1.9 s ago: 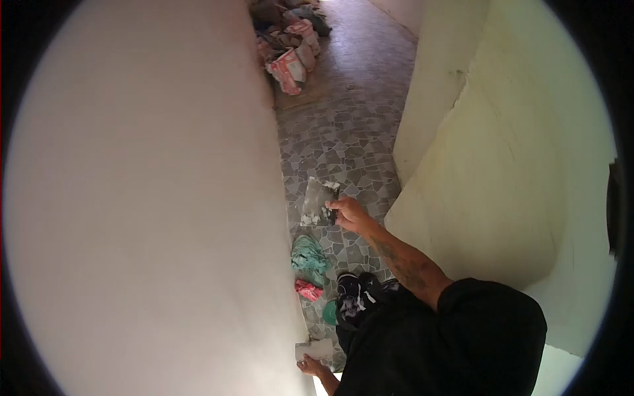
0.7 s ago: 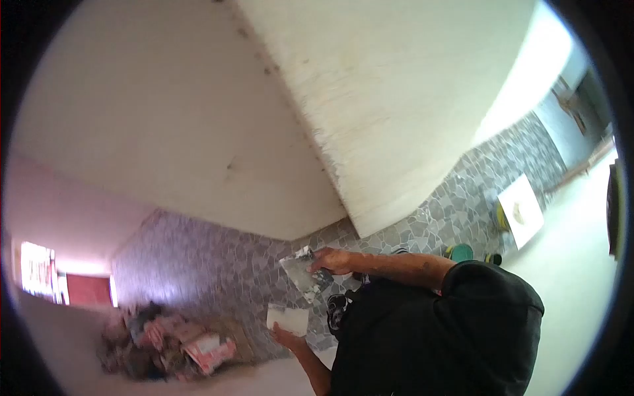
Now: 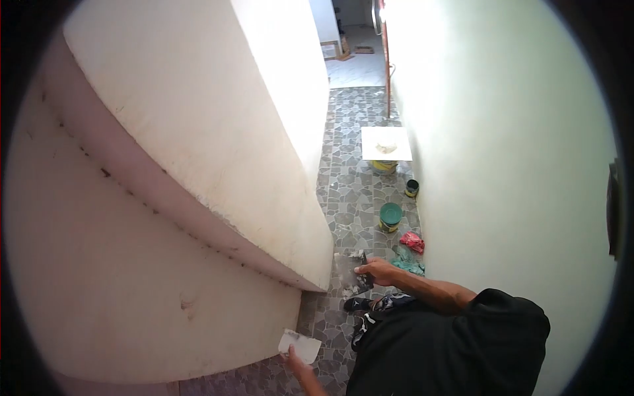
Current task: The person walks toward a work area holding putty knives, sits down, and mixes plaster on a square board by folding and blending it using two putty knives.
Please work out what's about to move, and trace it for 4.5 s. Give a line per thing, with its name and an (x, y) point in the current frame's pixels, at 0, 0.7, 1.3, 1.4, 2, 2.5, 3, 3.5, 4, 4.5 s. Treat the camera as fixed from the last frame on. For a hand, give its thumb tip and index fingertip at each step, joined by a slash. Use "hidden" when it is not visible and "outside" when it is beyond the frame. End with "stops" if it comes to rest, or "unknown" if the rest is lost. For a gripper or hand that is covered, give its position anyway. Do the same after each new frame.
dark metal putty knife: (352, 272) (371, 253) (392, 207) (401, 202) (414, 169) (421, 144) (423, 141) (422, 148) (421, 159) (420, 172)
white plaster-coated putty knife: (300, 346) (341, 297) (369, 209) (387, 175) (424, 68) (410, 61) (360, 106) (351, 154) (370, 160) (381, 218)
yellow can with green lid: (390, 217) (390, 217) (390, 217) (390, 217) (390, 217) (390, 217) (390, 217) (390, 217) (390, 217) (382, 229)
left hand: (290, 346)/(280, 346) (335, 292)/(324, 287) (367, 206)/(358, 193) (384, 180)/(381, 159) (421, 70)/(416, 60) (401, 55)/(404, 48) (360, 105)/(358, 101) (350, 150)/(347, 143) (369, 159)/(361, 150) (385, 214)/(382, 214)
right hand: (356, 270)/(351, 268) (374, 252)/(371, 251) (394, 203)/(392, 205) (402, 199)/(399, 200) (417, 168)/(415, 169) (424, 143)/(422, 144) (425, 139)/(425, 141) (424, 147)/(423, 148) (423, 158)/(422, 159) (422, 172)/(422, 172)

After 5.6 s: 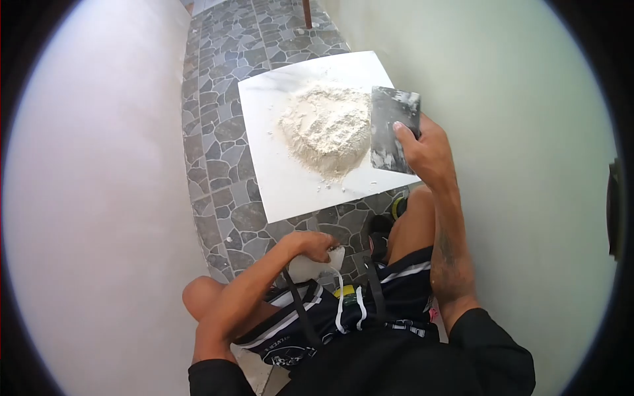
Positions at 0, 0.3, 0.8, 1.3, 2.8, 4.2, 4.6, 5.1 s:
dark metal putty knife: (394, 129) (402, 124) (391, 124) (365, 129) (325, 104) (333, 105) (350, 101) (344, 88)
white plaster-coated putty knife: (317, 263) (301, 244) (244, 168) (238, 151) stops
left hand: (327, 264)/(336, 249) (313, 234)/(312, 208) (238, 149)/(224, 128) (232, 131)/(219, 111) (232, 127)/(217, 108) (229, 126)/(218, 110) (233, 127)/(221, 109) (235, 125)/(222, 106)
right hand: (400, 123)/(397, 117) (404, 114)/(400, 112) (391, 114)/(395, 113) (361, 121)/(372, 120) (339, 94)/(329, 94) (335, 100)/(335, 97) (352, 91)/(354, 92) (362, 98)/(360, 92)

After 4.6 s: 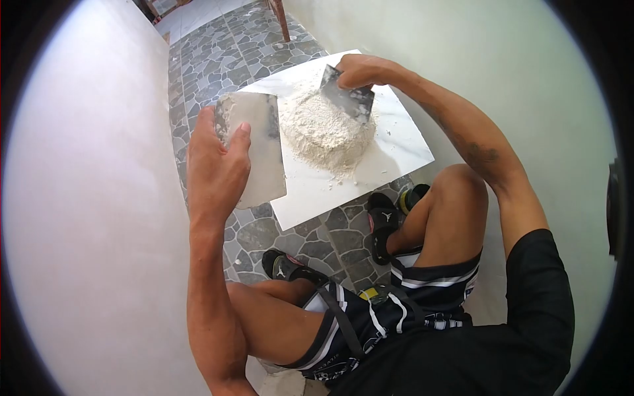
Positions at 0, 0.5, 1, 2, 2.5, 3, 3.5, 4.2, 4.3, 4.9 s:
dark metal putty knife: (347, 94) (338, 84) (313, 81) (339, 123) (367, 110) (359, 129) (375, 98) (378, 95) (373, 99) (364, 74)
left hand: (245, 125)/(227, 111) (246, 123)/(227, 109) (238, 125)/(221, 114) (235, 125)/(216, 112) (244, 121)/(228, 106) (250, 119)/(233, 105) stops
right hand: (348, 84)/(348, 86) (357, 90)/(354, 85) (333, 88)/(331, 86) (369, 116)/(353, 116) (394, 115)/(382, 112) (363, 122)/(363, 123) (374, 89)/(374, 90) (374, 82)/(377, 87) (371, 85)/(374, 90) (382, 79)/(376, 74)

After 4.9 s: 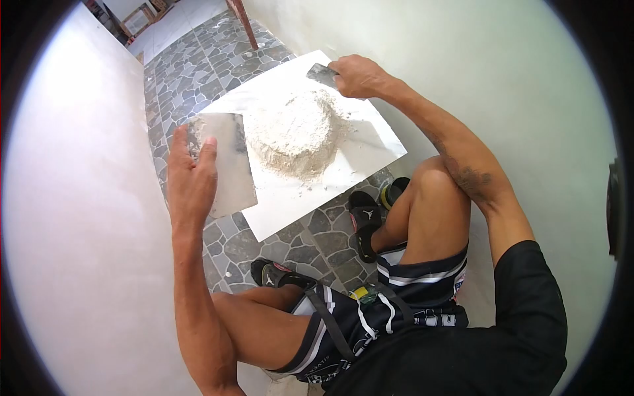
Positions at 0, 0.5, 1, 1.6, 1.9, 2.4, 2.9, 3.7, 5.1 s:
dark metal putty knife: (324, 76) (296, 106) (292, 126) (311, 120) (311, 113) (341, 90) (383, 123) (348, 123) (339, 100)
white plaster-coated putty knife: (224, 164) (221, 164) (219, 163) (238, 144) (280, 103) (268, 105) (258, 119) (286, 111) (277, 105)
left hand: (209, 139)/(196, 125) (205, 139)/(194, 126) (201, 139)/(185, 128) (220, 121)/(204, 115) (280, 98)/(263, 89) (262, 88)/(246, 80) (252, 107)/(226, 103) (284, 95)/(267, 78) (270, 90)/(253, 77)
right hand: (343, 79)/(337, 75) (320, 107)/(315, 104) (317, 126)/(314, 125) (319, 116)/(323, 117) (308, 106)/(311, 107) (345, 81)/(341, 83) (386, 111)/(385, 111) (347, 113)/(344, 114) (333, 88)/(336, 91)

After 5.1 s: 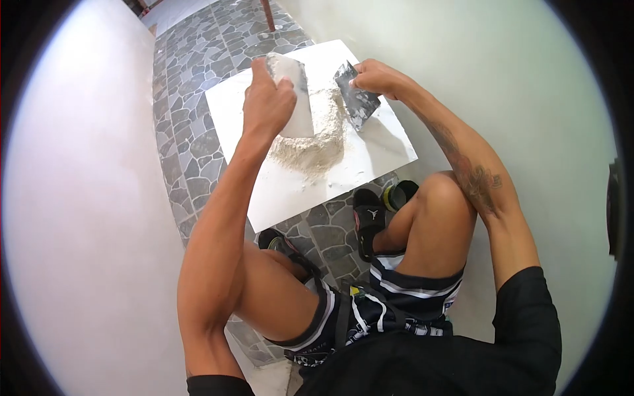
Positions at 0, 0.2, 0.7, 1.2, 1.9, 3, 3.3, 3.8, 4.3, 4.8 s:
dark metal putty knife: (356, 96) (348, 99) (350, 100) (383, 154) (336, 154) (354, 118) (383, 157) (343, 143) (327, 118) (373, 139)
white plaster-coated putty knife: (290, 95) (300, 96) (316, 91) (288, 99) (314, 112) (272, 103) (269, 101) (290, 108) (312, 105) (293, 101)
left hand: (285, 79)/(268, 62) (296, 80)/(280, 63) (316, 77)/(301, 57) (289, 87)/(279, 62) (316, 107)/(316, 81) (267, 91)/(255, 66) (268, 88)/(254, 62) (289, 94)/(282, 66) (309, 102)/(310, 75) (289, 96)/(288, 70)
right hand: (351, 83)/(354, 86) (344, 87)/(345, 90) (349, 86)/(343, 87) (388, 147)/(384, 142) (345, 144)/(342, 140) (357, 116)/(355, 114) (390, 148)/(387, 146) (353, 135)/(352, 133) (326, 103)/(323, 106) (380, 132)/(375, 131)

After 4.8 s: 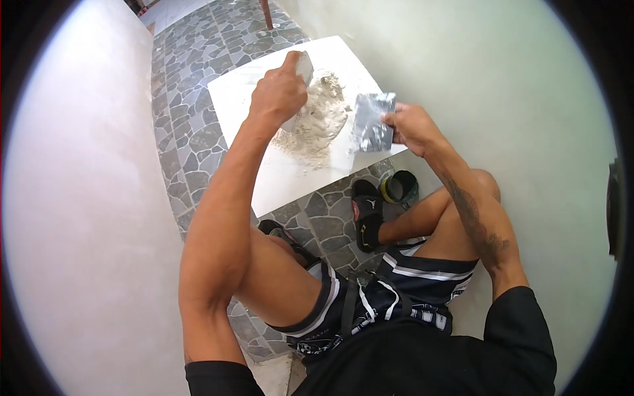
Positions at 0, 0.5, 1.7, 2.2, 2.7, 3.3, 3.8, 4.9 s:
dark metal putty knife: (373, 122) (339, 129) (377, 102) (342, 85) (319, 77) (345, 131) (326, 96) (343, 93)
white plaster-coated putty knife: (298, 84) (279, 77) (282, 66) (290, 67) (295, 73) (282, 73) (303, 80) (287, 75)
left hand: (295, 79)/(293, 56) (279, 65)/(272, 43) (282, 58)/(272, 39) (289, 53)/(277, 35) (293, 58)/(284, 41) (282, 59)/(275, 39) (306, 67)/(298, 43) (282, 57)/(271, 41)
right hand: (380, 115)/(375, 114) (346, 120)/(343, 118) (382, 92)/(381, 94) (342, 75)/(338, 77) (320, 68)/(316, 71) (353, 123)/(351, 123) (332, 86)/(328, 86) (345, 82)/(343, 83)

